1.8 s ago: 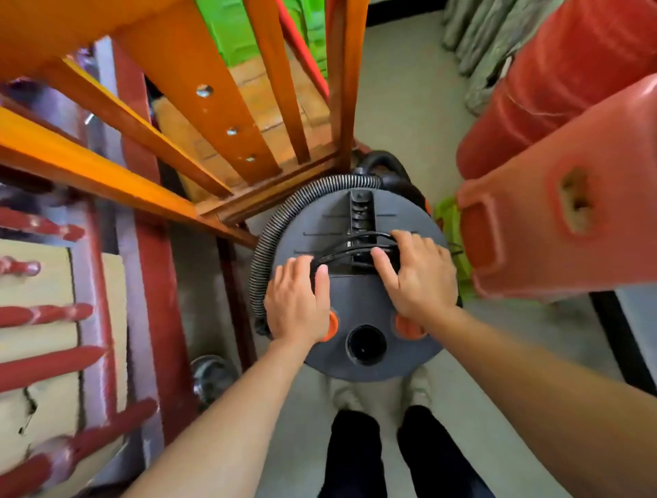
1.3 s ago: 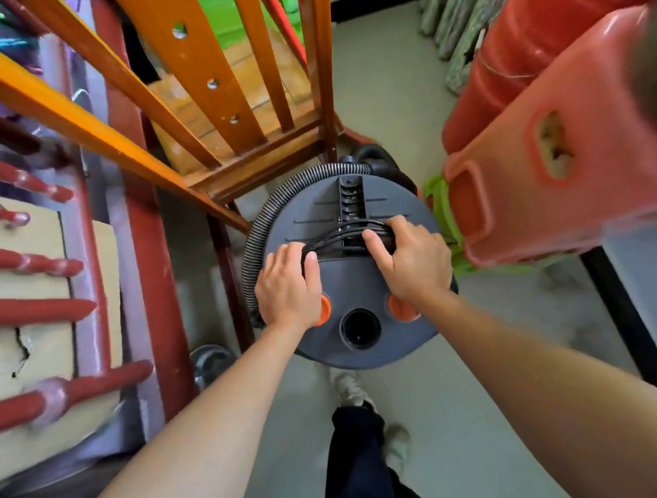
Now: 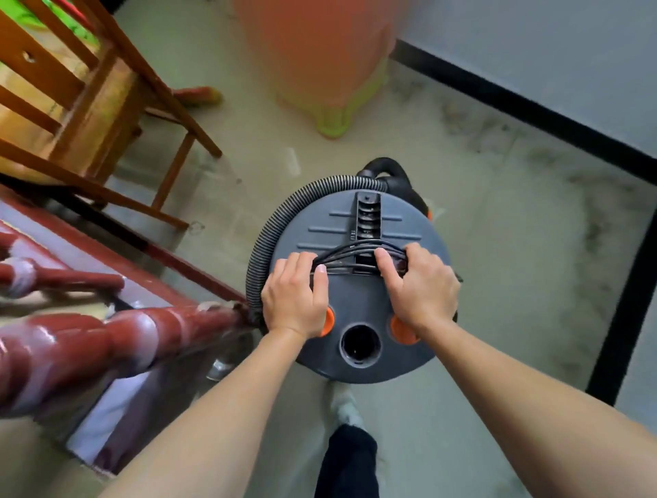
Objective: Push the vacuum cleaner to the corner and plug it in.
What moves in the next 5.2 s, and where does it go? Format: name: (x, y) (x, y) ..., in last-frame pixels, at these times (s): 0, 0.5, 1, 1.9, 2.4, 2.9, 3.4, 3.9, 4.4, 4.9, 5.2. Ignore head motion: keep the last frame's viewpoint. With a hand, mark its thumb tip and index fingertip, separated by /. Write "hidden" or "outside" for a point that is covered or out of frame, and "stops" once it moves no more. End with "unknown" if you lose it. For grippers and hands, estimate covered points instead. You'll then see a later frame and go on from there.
gray canister vacuum cleaner: (359, 284) (349, 366) (329, 457) outside stops
black power cord with plug: (351, 254) (355, 370) outside outside outside outside outside hidden hidden outside outside
black vacuum hose with orange-trimmed nozzle handle: (406, 192) (430, 303) (402, 400) outside stops
left hand: (320, 265)/(313, 266) (315, 380)/(308, 367) outside outside outside unknown
right hand: (380, 252)/(407, 271) (382, 382)/(404, 395) outside outside outside unknown

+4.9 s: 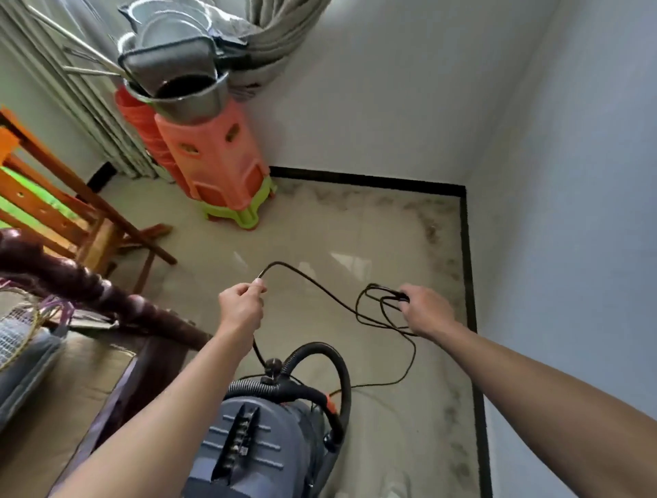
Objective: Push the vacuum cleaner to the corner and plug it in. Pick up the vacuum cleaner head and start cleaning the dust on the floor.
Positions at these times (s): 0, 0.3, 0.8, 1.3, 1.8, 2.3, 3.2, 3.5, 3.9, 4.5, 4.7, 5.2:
black power cord with plug: (361, 313) (324, 289) (280, 250) (325, 176) (379, 117) (414, 151) (441, 202) (441, 201) (443, 200) (303, 299) stops
left hand: (258, 279)/(266, 291) (220, 280)/(228, 285) (226, 239)/(235, 239) (305, 140)/(312, 138) (372, 116)/(371, 110) (407, 138)/(400, 142) (433, 188)/(427, 191) (434, 187)/(427, 190) (432, 190)/(427, 192) (416, 196)/(416, 196) (402, 189)/(400, 190) (345, 196)/(341, 198)
right hand: (400, 298)/(399, 302) (349, 266)/(348, 266) (319, 242)/(318, 243) (364, 173)/(371, 181) (415, 110)/(415, 107) (455, 164)/(455, 162) (485, 217)/(483, 218) (485, 217)/(483, 219) (490, 214)/(485, 213) (471, 208)/(474, 212) (452, 203)/(452, 206) (387, 196)/(388, 199)

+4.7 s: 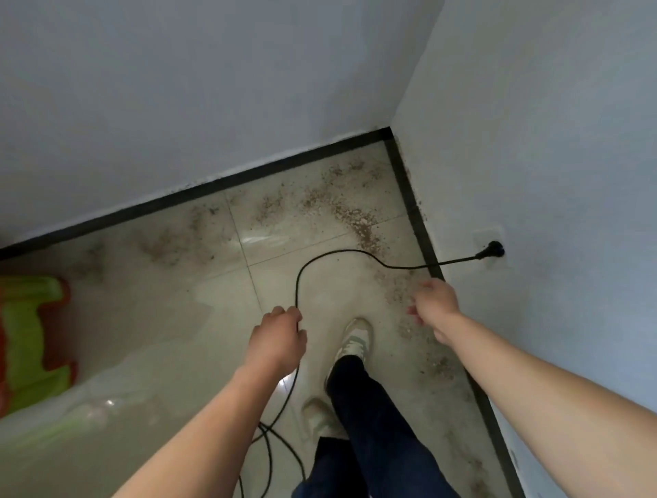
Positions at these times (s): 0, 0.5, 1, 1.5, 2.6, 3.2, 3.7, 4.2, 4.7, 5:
left hand: (303, 323)/(298, 309) outside outside unknown
right hand: (420, 289)/(417, 283) (285, 457)/(290, 442) outside outside outside outside outside outside outside outside

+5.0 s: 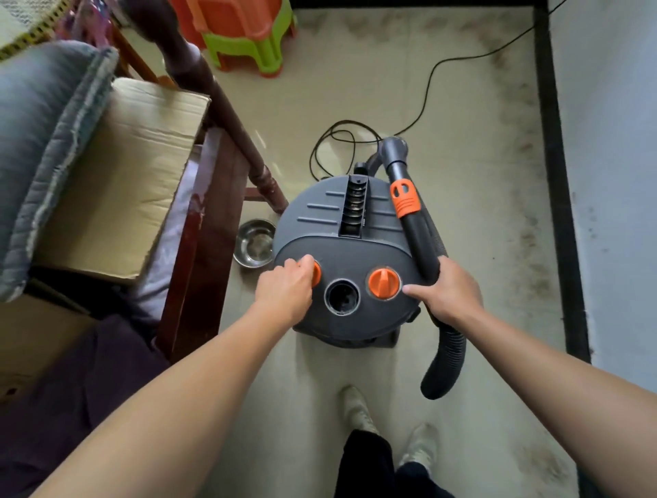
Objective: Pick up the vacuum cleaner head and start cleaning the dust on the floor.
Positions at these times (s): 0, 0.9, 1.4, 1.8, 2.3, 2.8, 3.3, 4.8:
black vacuum hose with orange-trimmed nozzle handle: (424, 252) (475, 278) (605, 203) outside outside outside outside outside
left hand: (301, 280)/(301, 268) (373, 292)/(373, 279) (440, 281)/(427, 271) (656, 178)/(615, 162) outside outside outside outside
right hand: (401, 287)/(426, 276) (463, 309)/(490, 310) (610, 236)/(629, 236) outside outside outside outside outside

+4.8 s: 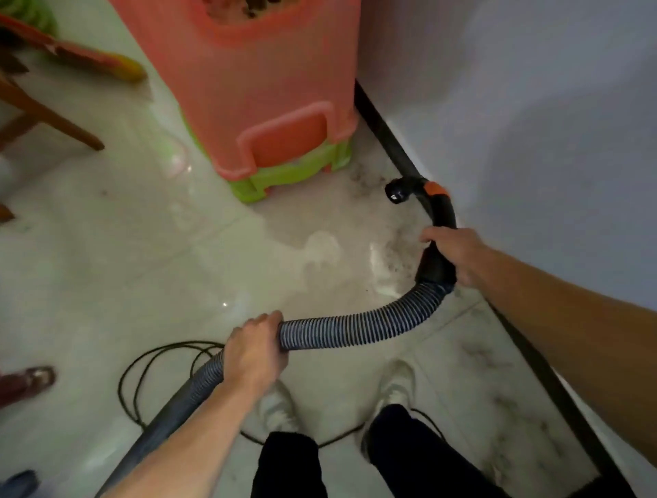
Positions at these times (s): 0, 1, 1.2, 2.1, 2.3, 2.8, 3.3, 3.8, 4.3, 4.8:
black vacuum hose with orange-trimmed nozzle handle: (441, 231) (383, 165) (395, 180) (390, 216) (387, 225) (355, 228) (375, 240) (397, 247) (418, 261) (384, 226)
left hand: (277, 340)/(280, 331) (318, 237)/(318, 226) (331, 252)/(333, 240) (280, 278)/(283, 262) (280, 280)/(285, 266) (268, 286)/(273, 277) (276, 290)/(281, 277) (294, 296)/(300, 283) (311, 290)/(318, 280) (293, 283)/(298, 271)
right hand: (415, 239)/(428, 243) (373, 169)/(383, 157) (385, 186)/(394, 171) (379, 226)/(385, 219) (376, 240)/(381, 228) (347, 240)/(352, 227) (370, 261)/(369, 244) (395, 265)/(393, 251) (417, 278)/(416, 265) (381, 239)/(386, 222)

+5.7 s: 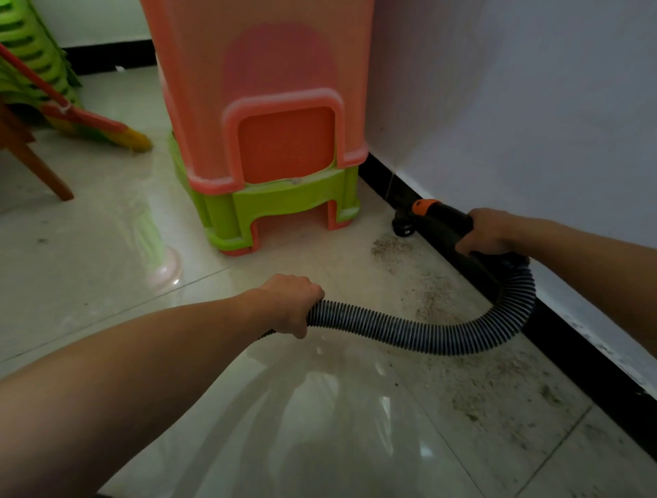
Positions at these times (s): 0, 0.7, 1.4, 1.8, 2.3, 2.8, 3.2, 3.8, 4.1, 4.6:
black vacuum hose with orange-trimmed nozzle handle: (467, 228) (518, 254) (482, 249) (515, 261) (475, 257) (487, 260) (473, 280) (502, 283) (484, 264) (573, 334)
left hand: (304, 325)/(314, 307) (305, 326)/(317, 308) (282, 326)/(294, 309) (305, 331)/(318, 314) (267, 334)/(282, 315) (294, 348)/(308, 329) (272, 351)/(286, 332) (328, 347)/(340, 332) (325, 345)/(336, 331) (378, 372)/(386, 358)
right hand: (460, 252)/(466, 235) (510, 281)/(512, 285) (473, 270)/(473, 276) (506, 286)/(503, 284) (468, 282)/(468, 283) (475, 282)/(480, 273) (470, 314)/(468, 301) (491, 306)/(504, 281) (475, 283)/(491, 260) (553, 355)/(567, 343)

